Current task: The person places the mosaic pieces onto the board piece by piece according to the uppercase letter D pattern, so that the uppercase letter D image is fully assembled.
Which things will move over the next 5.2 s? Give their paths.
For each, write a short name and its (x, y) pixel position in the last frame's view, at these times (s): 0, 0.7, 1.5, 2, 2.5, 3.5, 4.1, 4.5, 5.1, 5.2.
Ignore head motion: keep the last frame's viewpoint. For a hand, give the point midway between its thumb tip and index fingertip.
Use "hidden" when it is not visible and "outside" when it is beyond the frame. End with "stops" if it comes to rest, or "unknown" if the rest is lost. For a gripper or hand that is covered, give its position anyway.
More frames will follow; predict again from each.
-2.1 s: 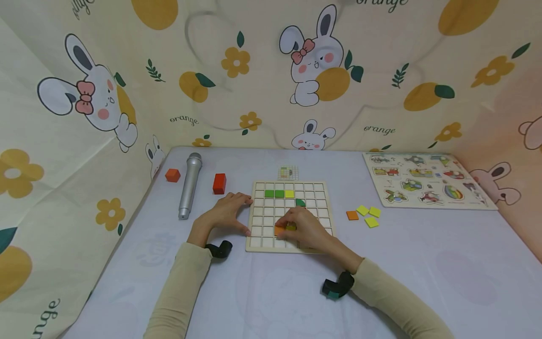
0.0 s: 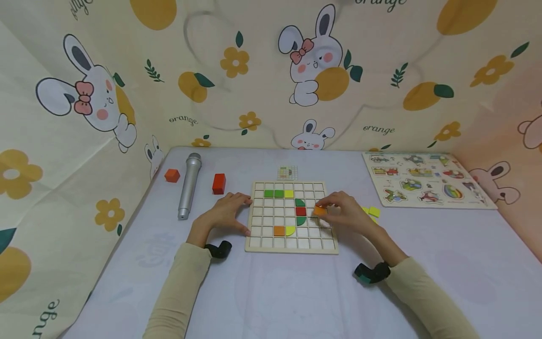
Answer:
orange square mosaic tile: (319, 212) (274, 226) (267, 231) stops
yellow square mosaic tile: (363, 210) (363, 210) (363, 210) (363, 210) (363, 210) (361, 210) (336, 203) (297, 207) (271, 217) (269, 218)
right hand: (323, 212) (279, 228) (272, 233) (275, 228) (320, 206) (365, 210) (339, 203) (300, 207) (272, 217) (270, 218)

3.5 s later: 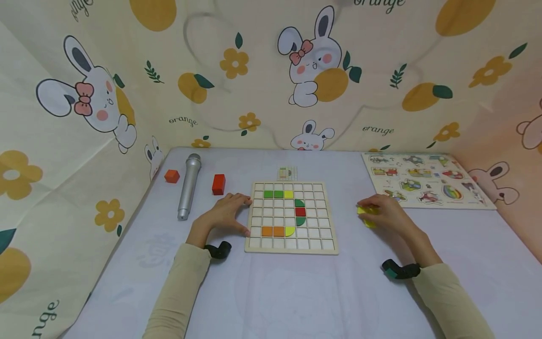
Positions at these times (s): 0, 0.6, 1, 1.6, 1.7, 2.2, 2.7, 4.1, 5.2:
yellow square mosaic tile: (361, 210) (335, 204) (297, 207) (270, 218) stops
yellow square mosaic tile: (370, 224) (370, 224) (370, 224) (370, 224) (370, 224) (370, 224) (370, 224) (368, 222) (305, 211)
right hand: (364, 210) (338, 204) (299, 208) (271, 218) (270, 219) (269, 221) (283, 207) (372, 223) (309, 211)

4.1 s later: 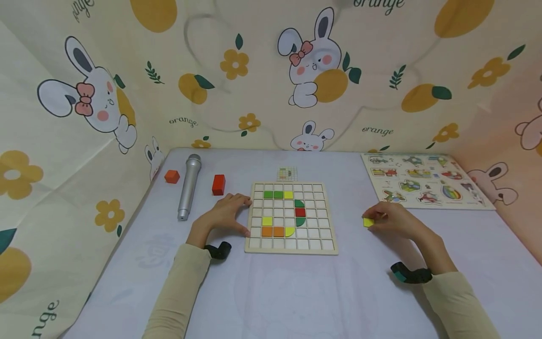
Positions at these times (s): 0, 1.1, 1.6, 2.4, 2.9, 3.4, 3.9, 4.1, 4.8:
yellow square mosaic tile: (368, 222) (305, 211) (278, 209) (267, 212) stops
right hand: (372, 223) (309, 212) (281, 211) (271, 212) (272, 210) (296, 198) (336, 198) (354, 198) (373, 211)

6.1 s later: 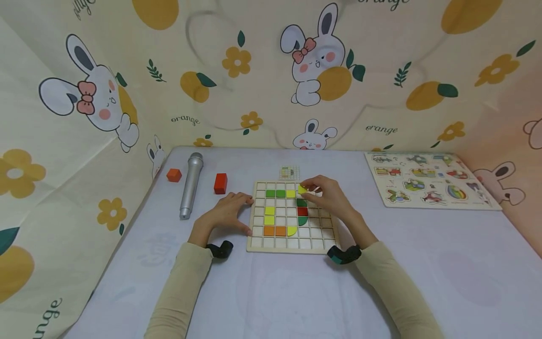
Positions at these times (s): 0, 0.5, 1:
yellow square mosaic tile: (302, 189) (275, 199) hidden
right hand: (307, 191) (280, 201) unknown

